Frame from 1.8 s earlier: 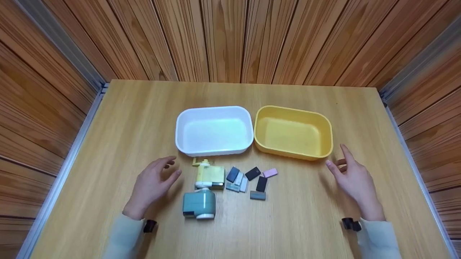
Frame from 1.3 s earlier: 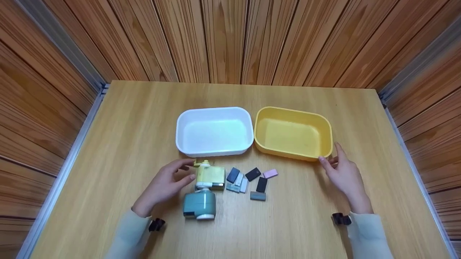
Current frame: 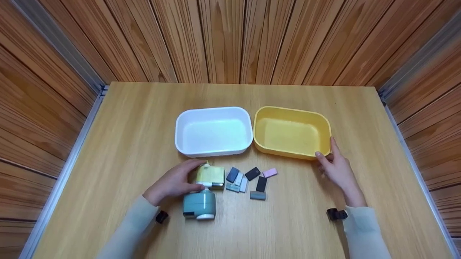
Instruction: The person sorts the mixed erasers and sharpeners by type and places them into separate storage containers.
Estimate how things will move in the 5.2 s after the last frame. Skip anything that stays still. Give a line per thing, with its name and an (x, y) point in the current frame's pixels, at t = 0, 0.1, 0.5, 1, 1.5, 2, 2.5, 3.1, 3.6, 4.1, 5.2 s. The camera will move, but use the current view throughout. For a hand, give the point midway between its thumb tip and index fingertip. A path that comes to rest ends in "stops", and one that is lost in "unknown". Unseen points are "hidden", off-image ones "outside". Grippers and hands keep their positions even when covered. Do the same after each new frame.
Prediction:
pale yellow crank pencil sharpener: (210, 177) (210, 177) (210, 176) (210, 176) (210, 176) (208, 176) (206, 173) (205, 171) (206, 162) (208, 142) (228, 128)
left hand: (210, 174) (210, 174) (210, 175) (211, 176) (210, 176) (207, 175) (204, 174) (202, 172) (203, 163) (205, 143) (227, 128)

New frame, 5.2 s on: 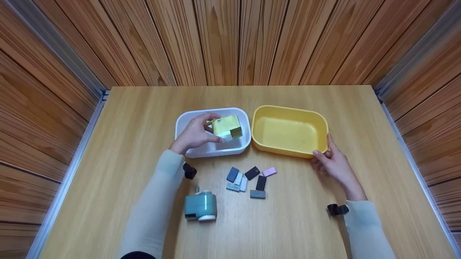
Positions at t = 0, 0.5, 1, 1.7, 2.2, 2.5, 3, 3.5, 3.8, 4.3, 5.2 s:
left hand: (226, 129) (231, 131) (232, 133) (228, 130) (222, 135) (217, 147) (207, 169) (202, 185) (203, 192) (203, 201) (202, 207)

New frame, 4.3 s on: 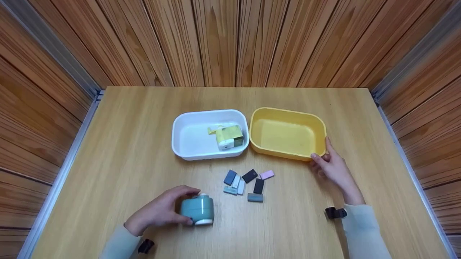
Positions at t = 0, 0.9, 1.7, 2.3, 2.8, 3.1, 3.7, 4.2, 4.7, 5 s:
teal crank pencil sharpener: (197, 209) (197, 209) (191, 189) (182, 164) (186, 148) (190, 139) (197, 130) (196, 125) (199, 141) (201, 141)
left hand: (200, 205) (199, 210) (192, 190) (181, 167) (185, 150) (189, 142) (195, 131) (195, 126) (199, 139) (201, 142)

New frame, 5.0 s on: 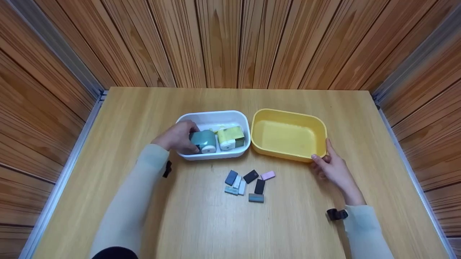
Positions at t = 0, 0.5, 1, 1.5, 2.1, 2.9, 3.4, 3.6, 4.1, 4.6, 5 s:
left hand: (203, 142) (202, 141) (197, 141) (188, 142) (181, 144) (182, 142) (183, 140) stops
right hand: (324, 147) (323, 146) (324, 146) (324, 147) (325, 148) (323, 155) (311, 164) (305, 165) (296, 167) (286, 167) (278, 171)

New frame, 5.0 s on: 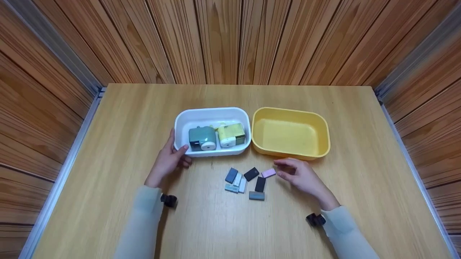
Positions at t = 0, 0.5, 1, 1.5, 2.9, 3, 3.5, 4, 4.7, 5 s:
pink eraser: (269, 173) (268, 173) (267, 174) (268, 174) (270, 171) (271, 170) (271, 168) (274, 159) (279, 146) (282, 139)
right hand: (279, 168) (275, 172) (273, 173) (272, 175) (275, 172) (275, 172) (276, 170) (278, 161) (284, 147) (287, 141)

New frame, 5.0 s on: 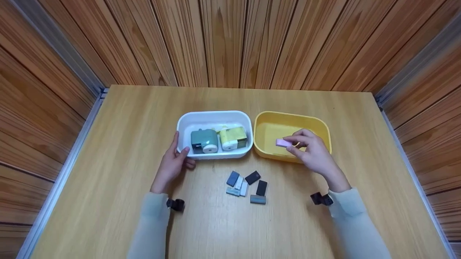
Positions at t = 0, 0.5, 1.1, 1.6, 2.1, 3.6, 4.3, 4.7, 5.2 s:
pink eraser: (284, 143) (289, 136) (293, 126) (292, 126) (291, 124) (279, 112) (266, 127) stops
right hand: (289, 145) (294, 137) (299, 128) (297, 128) (296, 125) (284, 113) stops

